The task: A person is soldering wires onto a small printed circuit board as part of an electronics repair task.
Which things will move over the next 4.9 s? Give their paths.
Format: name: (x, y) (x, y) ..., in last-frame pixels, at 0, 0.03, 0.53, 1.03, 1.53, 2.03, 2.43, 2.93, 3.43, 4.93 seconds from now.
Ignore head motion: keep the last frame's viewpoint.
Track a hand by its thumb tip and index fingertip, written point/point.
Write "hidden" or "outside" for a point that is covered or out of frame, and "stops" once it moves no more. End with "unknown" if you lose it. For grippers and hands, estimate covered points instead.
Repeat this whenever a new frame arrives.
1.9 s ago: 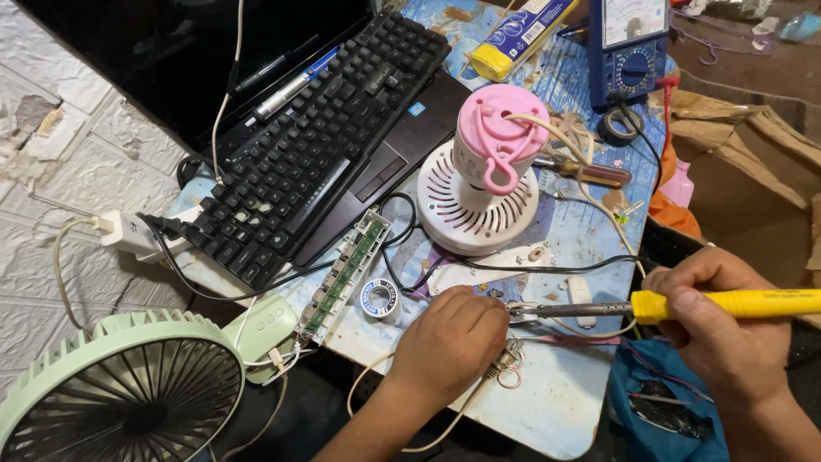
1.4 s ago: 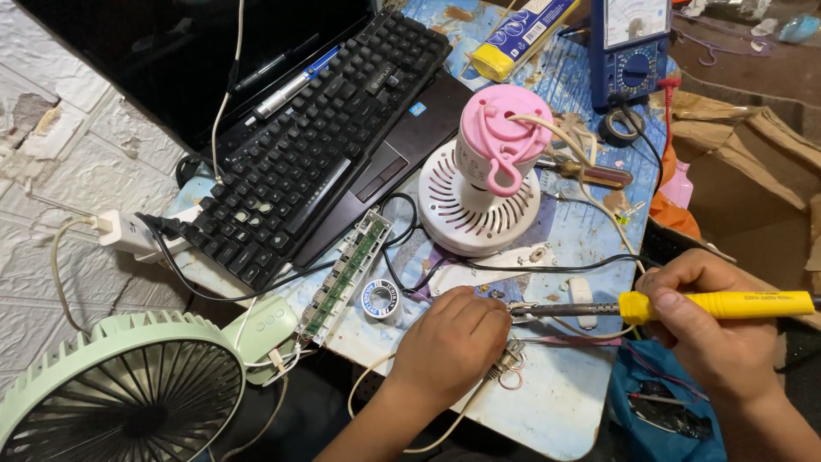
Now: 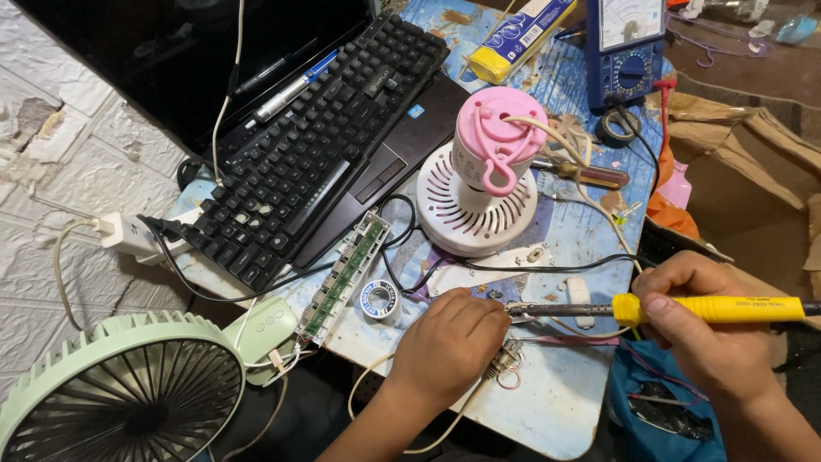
yellow soldering iron: (654, 309) (654, 309) (678, 299) (668, 316) (657, 317) (662, 318) (659, 320) (661, 322) (660, 324) (615, 321)
left hand: (501, 317)/(502, 320) (501, 317)/(502, 319) (503, 320)/(500, 321) (499, 320)/(496, 328) (503, 322)/(495, 327) (496, 319)/(494, 315) (503, 333)/(498, 313) (499, 327)/(501, 320) (503, 325)/(500, 321) (511, 338)/(506, 328)
right hand: (647, 296)/(649, 304) (647, 297)/(648, 304) (706, 290)/(685, 285) (686, 317)/(676, 305) (680, 313)/(671, 313) (687, 315)/(677, 309) (688, 319)/(674, 311) (687, 317)/(677, 313) (687, 323)/(676, 314) (609, 353)/(598, 319)

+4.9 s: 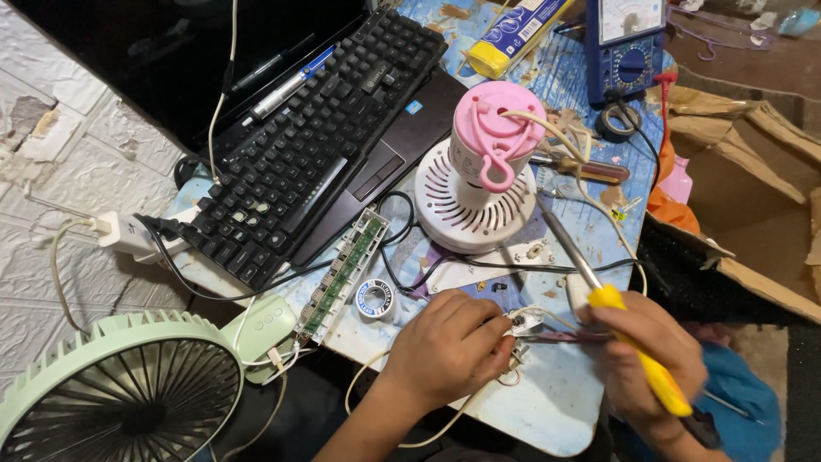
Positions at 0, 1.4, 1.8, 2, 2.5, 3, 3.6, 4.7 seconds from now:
yellow soldering iron: (616, 316) (605, 429) (602, 430) (600, 430) (591, 432) (631, 437) (666, 327) (602, 310)
right hand: (610, 348)/(598, 314) (599, 442)/(633, 456) (595, 443)/(629, 460) (590, 438)/(629, 460) (578, 448)/outside (621, 451)/outside (628, 363)/(638, 345) (550, 327)/(576, 331)

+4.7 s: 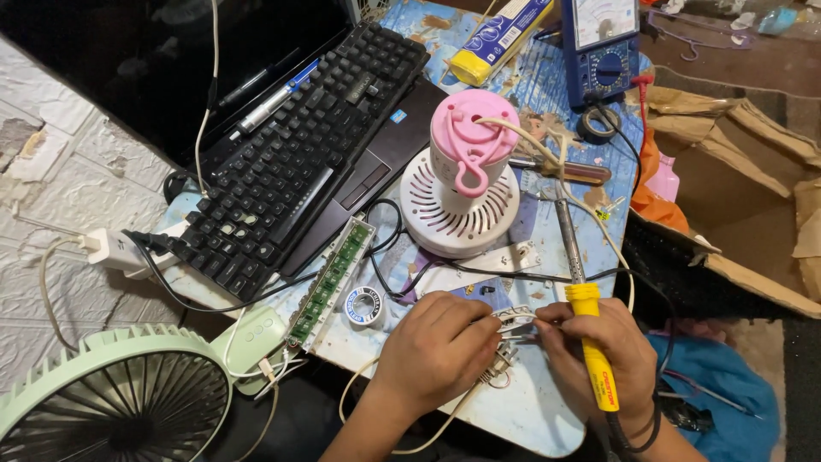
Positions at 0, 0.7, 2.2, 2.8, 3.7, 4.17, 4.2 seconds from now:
yellow soldering iron: (585, 308) (578, 295) (567, 292) (568, 293) (654, 274) (695, 254) (703, 246)
cream fan power cord: (604, 232) (606, 230) (604, 230) (604, 229) (624, 197) stops
left hand: (496, 332)/(493, 320) (497, 331)/(499, 314) (485, 321)/(498, 304) (498, 319)/(498, 306) (478, 318)/(487, 301) (491, 317)/(495, 305) (492, 318)/(496, 305)
right hand: (536, 326)/(561, 329) (535, 317)/(561, 314) (526, 319)/(546, 309) (525, 322)/(553, 314) (720, 262)/(681, 264) (753, 277)/(727, 260) (762, 270)/(736, 252)

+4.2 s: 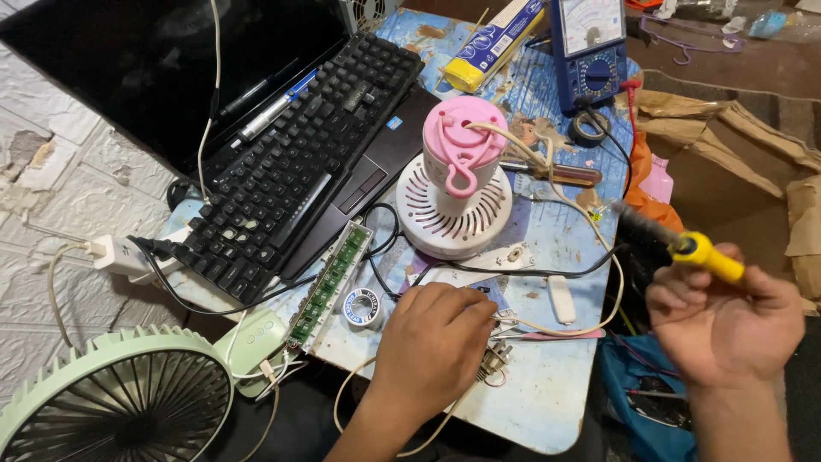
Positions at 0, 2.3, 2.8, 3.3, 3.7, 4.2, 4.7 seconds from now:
yellow soldering iron: (689, 249) (443, 9) stops
small circuit board in white switch housing: (502, 320) hidden (493, 299) (494, 308) (496, 317) (503, 319) (504, 313)
cream fan power cord: (599, 236) (599, 236) (599, 236) (611, 221) (608, 236) (605, 238) (602, 226)
right hand: (751, 271)/(726, 254) outside/(479, 19) (583, 263)/(576, 262) (511, 318)/(507, 297) (513, 318)/(511, 310) (517, 307)/(526, 320) (515, 298)/(526, 314)

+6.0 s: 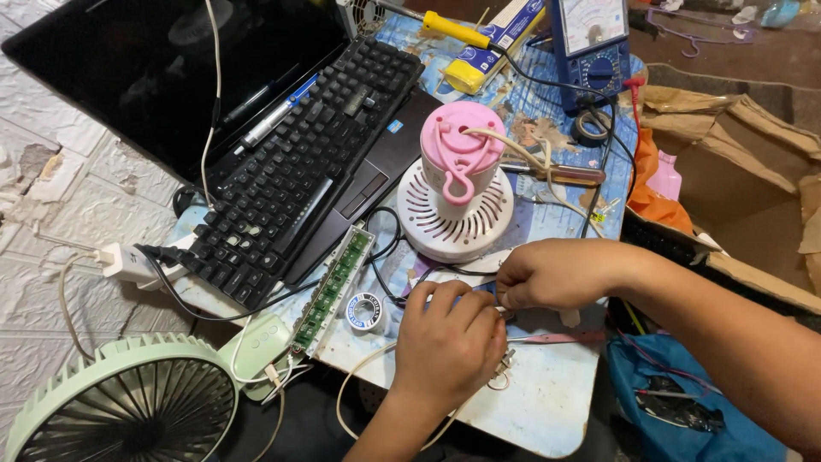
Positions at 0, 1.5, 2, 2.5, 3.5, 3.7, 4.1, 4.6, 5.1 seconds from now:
left hand: (501, 316)/(490, 316) (475, 307)/(479, 294) (489, 315)/(486, 304) (486, 329)/(487, 299) (470, 319)/(485, 302) (468, 318)/(484, 302) (481, 324)/(479, 309) (467, 309)/(472, 318) (472, 313)/(474, 318)
right hand: (509, 304)/(520, 314) (504, 306)/(504, 297) (508, 312)/(502, 297) (503, 301)/(499, 294) (508, 308)/(508, 302) (511, 303)/(509, 300) (508, 304)/(503, 301) (510, 301)/(505, 300) (512, 296)/(511, 300)

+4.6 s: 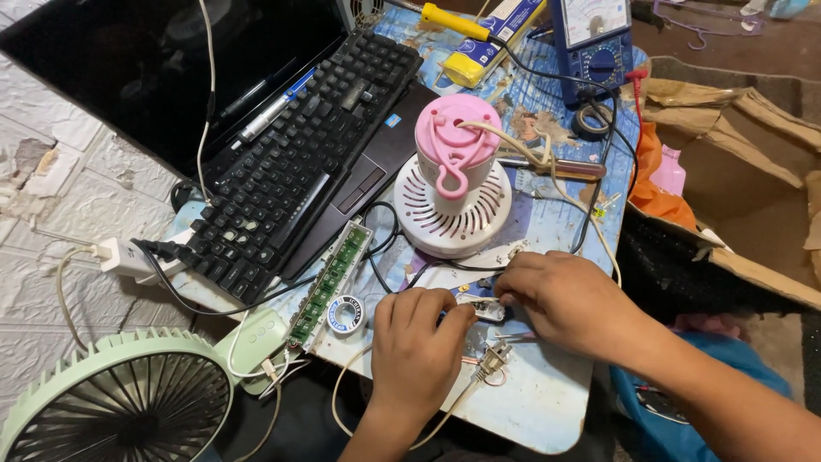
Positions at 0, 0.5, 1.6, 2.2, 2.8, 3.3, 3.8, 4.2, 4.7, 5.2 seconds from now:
left hand: (462, 306)/(467, 315) (467, 310)/(469, 315) (475, 313)/(472, 292) (460, 310)/(461, 294) (474, 318)/(478, 286) (476, 319)/(469, 308) stops
right hand: (506, 297)/(501, 297) (508, 293)/(507, 297) (502, 290)/(510, 290) (503, 289)/(507, 289) (505, 289)/(512, 291) (503, 291)/(509, 291) (503, 288)/(504, 286) (499, 287)/(501, 283) (508, 279)/(506, 287) (502, 283)/(500, 289)

